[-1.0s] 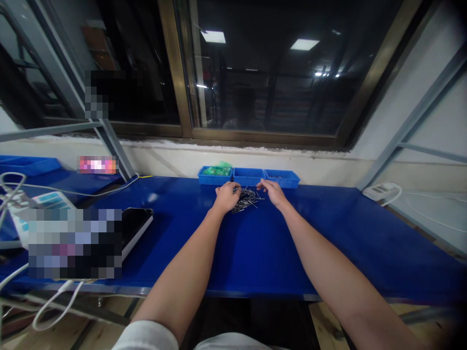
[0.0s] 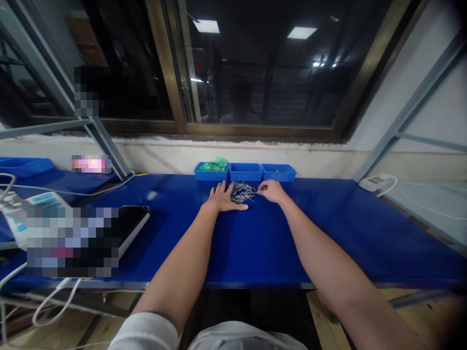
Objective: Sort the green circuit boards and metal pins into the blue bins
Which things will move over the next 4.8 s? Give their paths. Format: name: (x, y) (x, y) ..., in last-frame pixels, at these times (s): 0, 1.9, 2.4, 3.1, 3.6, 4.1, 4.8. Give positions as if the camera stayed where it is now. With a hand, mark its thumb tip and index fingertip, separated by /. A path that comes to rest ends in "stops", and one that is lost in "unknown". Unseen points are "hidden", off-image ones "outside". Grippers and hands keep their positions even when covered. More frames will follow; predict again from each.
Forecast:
left hand: (246, 207)/(232, 184) (232, 183)/(233, 183) (234, 187)/(232, 184) (247, 191)/(249, 190) (246, 191)/(246, 192) (234, 182)/(236, 183) (248, 201)/(237, 186)
right hand: (259, 193)/(258, 192) (276, 166)/(271, 167) (259, 186)/(257, 187) (250, 191)/(249, 192) (250, 189)/(249, 188) (255, 181)/(250, 172) (252, 189)/(254, 190)

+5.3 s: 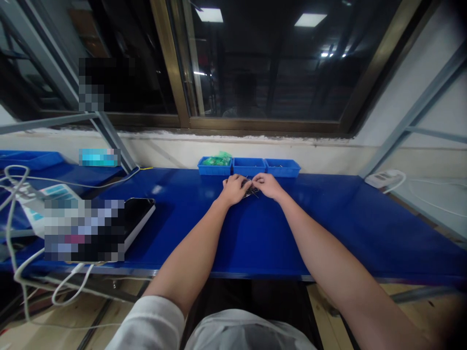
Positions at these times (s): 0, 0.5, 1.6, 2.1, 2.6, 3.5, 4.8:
thin metal pin: hidden hidden (257, 185) (252, 176) hidden hidden hidden
thin metal pin: hidden hidden hidden hidden hidden (255, 191) (258, 181)
left hand: (251, 183)/(248, 182) (248, 182)/(250, 187) (236, 178)/(238, 178) (238, 180)/(239, 180) (238, 180)/(238, 179) (253, 193)/(238, 179) (240, 172)/(239, 179)
right hand: (252, 184)/(253, 183) (253, 184)/(254, 181) (257, 180)/(261, 191) (254, 177)/(254, 186) (263, 170)/(258, 168) (256, 194)/(259, 197) (261, 176)/(260, 180)

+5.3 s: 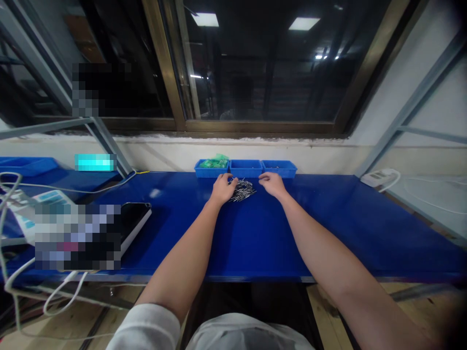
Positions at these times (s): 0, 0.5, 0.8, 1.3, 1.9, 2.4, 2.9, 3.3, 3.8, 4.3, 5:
thin metal pin: hidden (253, 192) (253, 184) (249, 182) hidden hidden hidden hidden hidden hidden hidden
thin metal pin: hidden hidden hidden hidden hidden (253, 189) (253, 187) (249, 184) (258, 180) hidden hidden
left hand: (236, 179)/(233, 177) (239, 185)/(234, 178) (243, 185)/(242, 179) (245, 186)/(246, 188) (235, 185)/(235, 176) (236, 187)/(238, 182) (240, 187)/(241, 183) (243, 186)/(244, 189) (238, 183)/(240, 182) (243, 189)/(239, 179) (247, 199)/(243, 186)
right hand: (260, 182)/(258, 179) (256, 193)/(255, 192) (255, 184)/(255, 185) (251, 181)/(251, 180) (271, 171)/(272, 164) (256, 191)/(252, 190) (256, 188)/(255, 189) (251, 187)/(250, 185) (262, 174)/(262, 177) (258, 186)/(255, 184) (251, 196)/(250, 197)

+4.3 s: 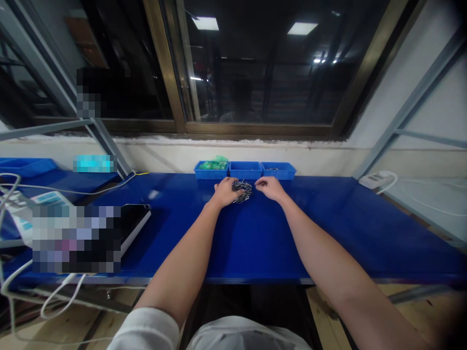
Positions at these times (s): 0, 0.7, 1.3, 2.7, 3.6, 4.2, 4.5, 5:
thin metal pin: hidden hidden hidden hidden (246, 196) (247, 195) (242, 189) (248, 186)
left hand: (243, 190)/(239, 181) (246, 200)/(243, 187) (246, 198)/(245, 188) (233, 185)/(234, 183) (225, 202)/(230, 200) (227, 198)/(229, 198) (240, 192)/(242, 193) (242, 189)/(245, 187)
right hand: (257, 187)/(255, 185) (250, 197)/(250, 198) (253, 188)/(252, 187) (266, 183)/(263, 177) (247, 198)/(246, 198) (248, 198)/(248, 199) (243, 192)/(243, 190) (248, 187)/(249, 190)

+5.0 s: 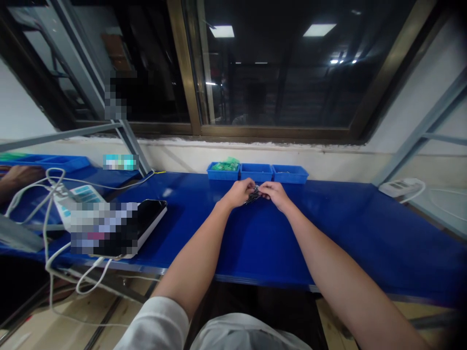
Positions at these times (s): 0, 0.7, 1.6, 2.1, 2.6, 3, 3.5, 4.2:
left hand: (253, 190)/(256, 188) (254, 190)/(247, 180) (258, 199)/(253, 186) (256, 190)/(256, 192) (254, 189)/(253, 182) (249, 188)/(248, 183) (258, 198)/(247, 183) (256, 196)/(252, 186)
right hand: (258, 189)/(260, 192) (273, 180)/(278, 171) (259, 192)/(258, 194) (258, 189)/(257, 191) (267, 182)/(267, 188) (274, 179)/(272, 180) (267, 188)/(265, 180) (257, 194)/(254, 194)

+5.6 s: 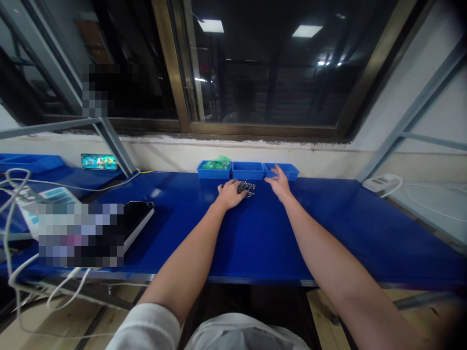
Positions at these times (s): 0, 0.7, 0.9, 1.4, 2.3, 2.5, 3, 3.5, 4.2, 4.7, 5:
thin metal pin: hidden hidden (248, 194) (248, 190) (252, 185) (258, 184) hidden hidden hidden hidden hidden
right hand: (266, 178)/(274, 164) (251, 196)/(246, 193) (251, 195)/(247, 194) (251, 193)/(249, 195) (254, 184)/(255, 189) (259, 179)/(261, 186) (260, 186)/(259, 182) (253, 194)/(253, 194) (250, 194)/(250, 195) (250, 188)/(249, 190) (252, 184)/(253, 188)

